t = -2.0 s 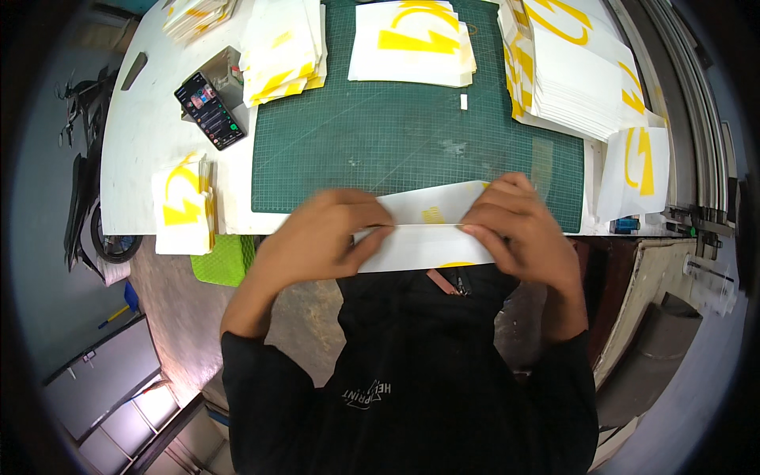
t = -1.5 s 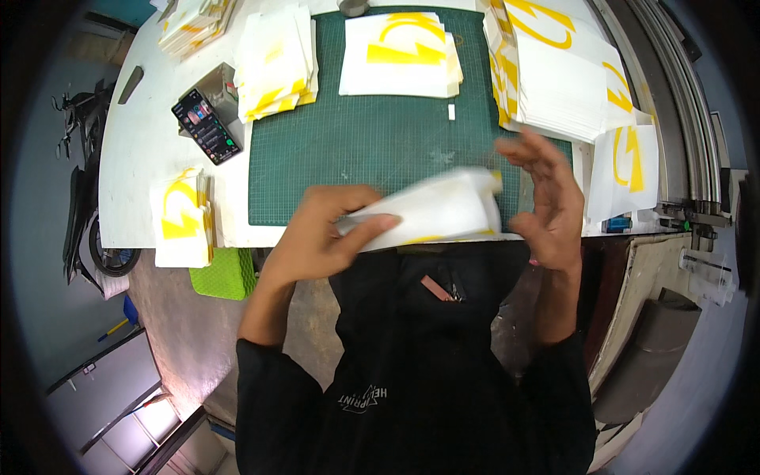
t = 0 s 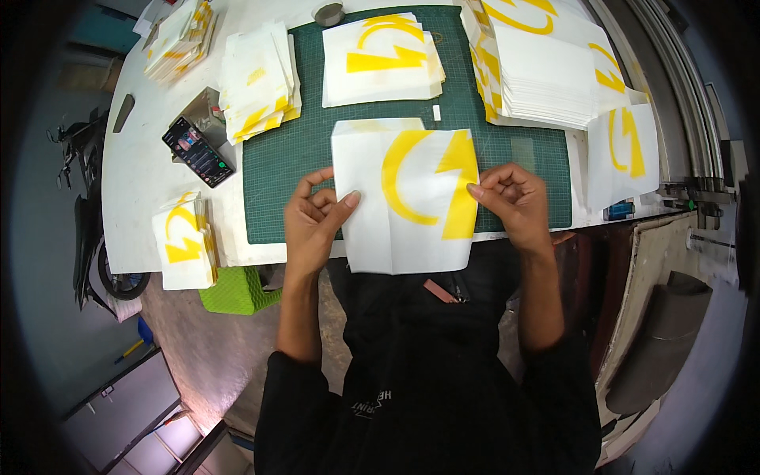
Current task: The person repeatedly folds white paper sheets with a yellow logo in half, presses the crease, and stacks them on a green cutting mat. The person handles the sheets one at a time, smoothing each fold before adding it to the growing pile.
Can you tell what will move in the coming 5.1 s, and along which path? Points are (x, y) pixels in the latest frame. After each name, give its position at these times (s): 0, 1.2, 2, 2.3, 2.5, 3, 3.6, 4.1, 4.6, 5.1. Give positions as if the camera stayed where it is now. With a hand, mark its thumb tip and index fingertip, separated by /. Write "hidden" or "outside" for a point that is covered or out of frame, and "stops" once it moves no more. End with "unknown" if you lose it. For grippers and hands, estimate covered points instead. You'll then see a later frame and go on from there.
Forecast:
white paper bag with yellow logo: (405, 198) (395, 209) (375, 195) (379, 186) (378, 183) (387, 173) (399, 186) (396, 191) (403, 190) (403, 173)
left hand: (357, 195)/(338, 171) (345, 206)/(323, 193) (322, 193)/(319, 184) (323, 188)/(320, 179) (325, 183)/(322, 174) (349, 180)/(335, 164) (393, 196)/(381, 146) (393, 186)/(371, 137) (392, 201)/(385, 154) (383, 202)/(354, 171)
right hand: (474, 189)/(480, 186) (452, 207)/(449, 167) (433, 245)/(425, 238) (440, 243)/(427, 210) (462, 221)/(450, 188) (484, 208)/(490, 182) (398, 235)/(389, 200) (466, 171)/(475, 137) (450, 220)/(443, 180) (463, 217)/(472, 201)

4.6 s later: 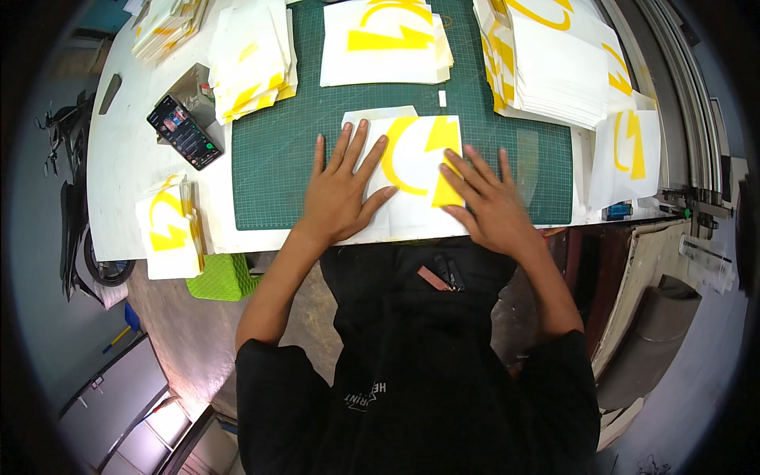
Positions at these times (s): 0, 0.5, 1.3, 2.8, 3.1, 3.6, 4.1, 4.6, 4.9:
white paper bag with yellow logo: (400, 176) (401, 158) (404, 163) (398, 177) stops
left hand: (389, 187)/(383, 137) (379, 188)/(350, 154) (380, 194)/(388, 169) (372, 232)/(377, 208) (372, 232)/(376, 209) (382, 240)/(375, 208) (413, 264)/(408, 209) unknown
right hand: (448, 209)/(443, 168) (463, 207)/(473, 191) (432, 199)/(424, 176) (430, 230)/(427, 214) (431, 229)/(428, 212) (435, 230)/(432, 213) (439, 231)/(436, 212) (439, 190)/(444, 158) (408, 150)/(399, 128)

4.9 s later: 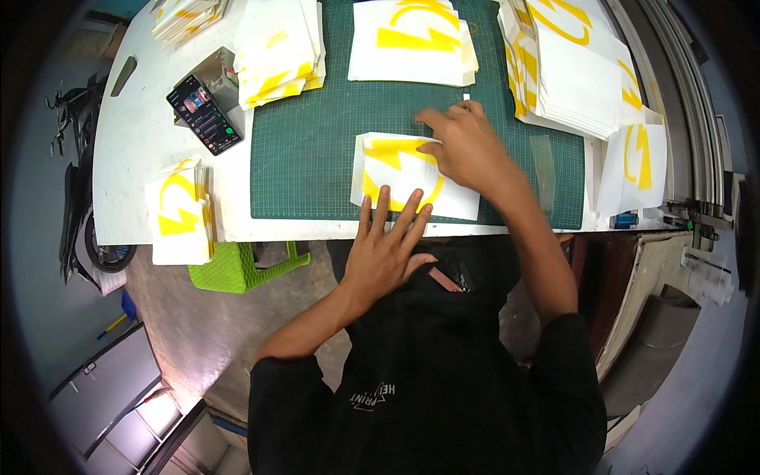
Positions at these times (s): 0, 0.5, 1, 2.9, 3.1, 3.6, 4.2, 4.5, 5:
clear plastic strip: (543, 172) (543, 172) (543, 172) (405, 156) (489, 171) (484, 210) (549, 214) (515, 193) (478, 151)
left hand: (432, 261)/(428, 206) (431, 261)/(423, 215) (380, 213)/(404, 188) unknown
right hand: (430, 150)/(422, 128) (409, 212)/(419, 170) (416, 194)/(430, 152) (410, 157)/(423, 149) (487, 168)/(498, 164) (486, 209)/(494, 213) (552, 216)/(560, 206) (518, 194)/(524, 180) (479, 160)/(485, 148)

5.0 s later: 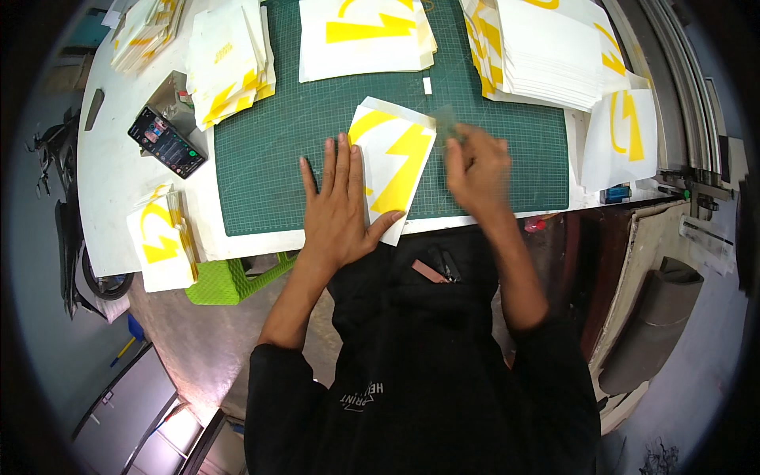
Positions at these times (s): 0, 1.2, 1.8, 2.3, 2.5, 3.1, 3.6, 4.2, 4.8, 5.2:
white paper bag with yellow logo: (385, 170) (390, 170) (372, 157) (283, 118) (226, 76) (214, 62) stops
white paper bag with yellow logo: (360, 36) (360, 36) (360, 36) (360, 36) (360, 36) (360, 36) (362, 23) (368, 20) (380, 159) (371, 168)
clear plastic strip: (446, 137) (472, 134) (471, 143) (457, 126) stops
left hand: (398, 210)/(350, 150) (375, 180)/(327, 159) (361, 198)/(353, 179) (236, 184)/(211, 171) (266, 180)/(243, 168) (281, 175)/(258, 161) (285, 175)/(264, 162) (290, 174)/(271, 161) (314, 166)/(297, 138) (308, 179)/(294, 151)
right hand: (450, 145)/(456, 131) (477, 137)/(483, 117) (481, 163)/(478, 148) (314, 115)/(319, 86) (241, 68)/(258, 51) (393, 71)/(391, 44) (399, 71)/(389, 62) (417, 68)/(414, 50) (452, 146)/(447, 130) (446, 148)/(441, 130)

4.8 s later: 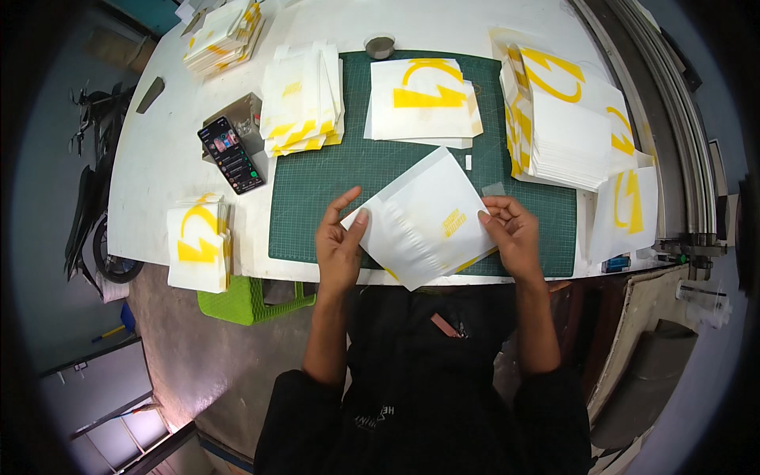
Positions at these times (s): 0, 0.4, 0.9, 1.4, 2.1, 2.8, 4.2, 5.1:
white paper bag with yellow logo: (423, 218) (415, 225) (420, 236) (420, 238) (424, 248) (401, 216) (409, 221) (399, 218)
left hand: (368, 214)/(356, 187) (363, 224)/(354, 198) (375, 224)/(365, 205) (392, 230)/(374, 216) (396, 235)/(379, 237) (363, 219)/(354, 226) (368, 226)/(362, 215) (381, 242)/(359, 204)
right hand: (481, 216)/(479, 202) (476, 217)/(474, 202) (469, 221)/(463, 209) (461, 222)/(455, 208) (454, 215)/(452, 201) (455, 223)/(458, 225) (458, 227)/(459, 227) (463, 235)/(467, 206)

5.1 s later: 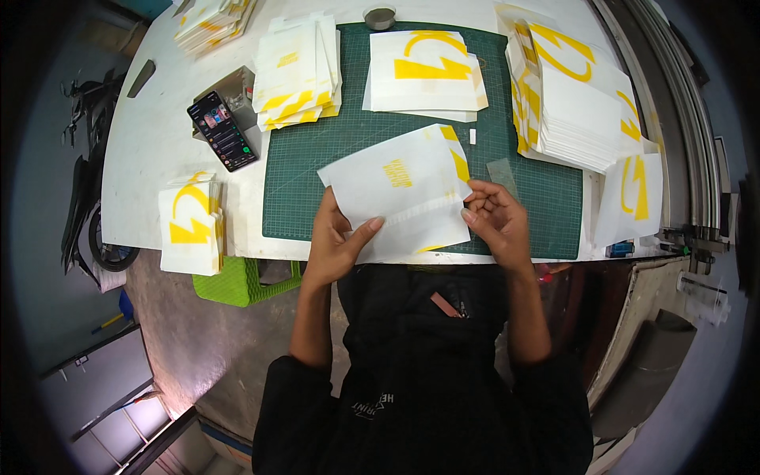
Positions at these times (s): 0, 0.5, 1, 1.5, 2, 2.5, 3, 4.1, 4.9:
white paper bag with yellow logo: (400, 192) (404, 201) (417, 202) (419, 203) (423, 202) (420, 215) (431, 217) (419, 193) (416, 202)
left hand: (381, 219)/(357, 178) (380, 215)/(378, 199) (376, 223)/(368, 207) (378, 231)/(375, 209) (373, 225)/(373, 210) (392, 234)/(395, 226) (393, 236)/(390, 230) (371, 208)/(372, 209) (357, 207)/(361, 213)
right hand: (466, 212)/(470, 183) (452, 204)/(458, 203) (460, 215)/(460, 198) (464, 218)/(464, 199) (474, 215)/(476, 203) (439, 236)/(426, 228) (467, 228)/(469, 219) (449, 223)/(457, 182) (476, 215)/(476, 209)

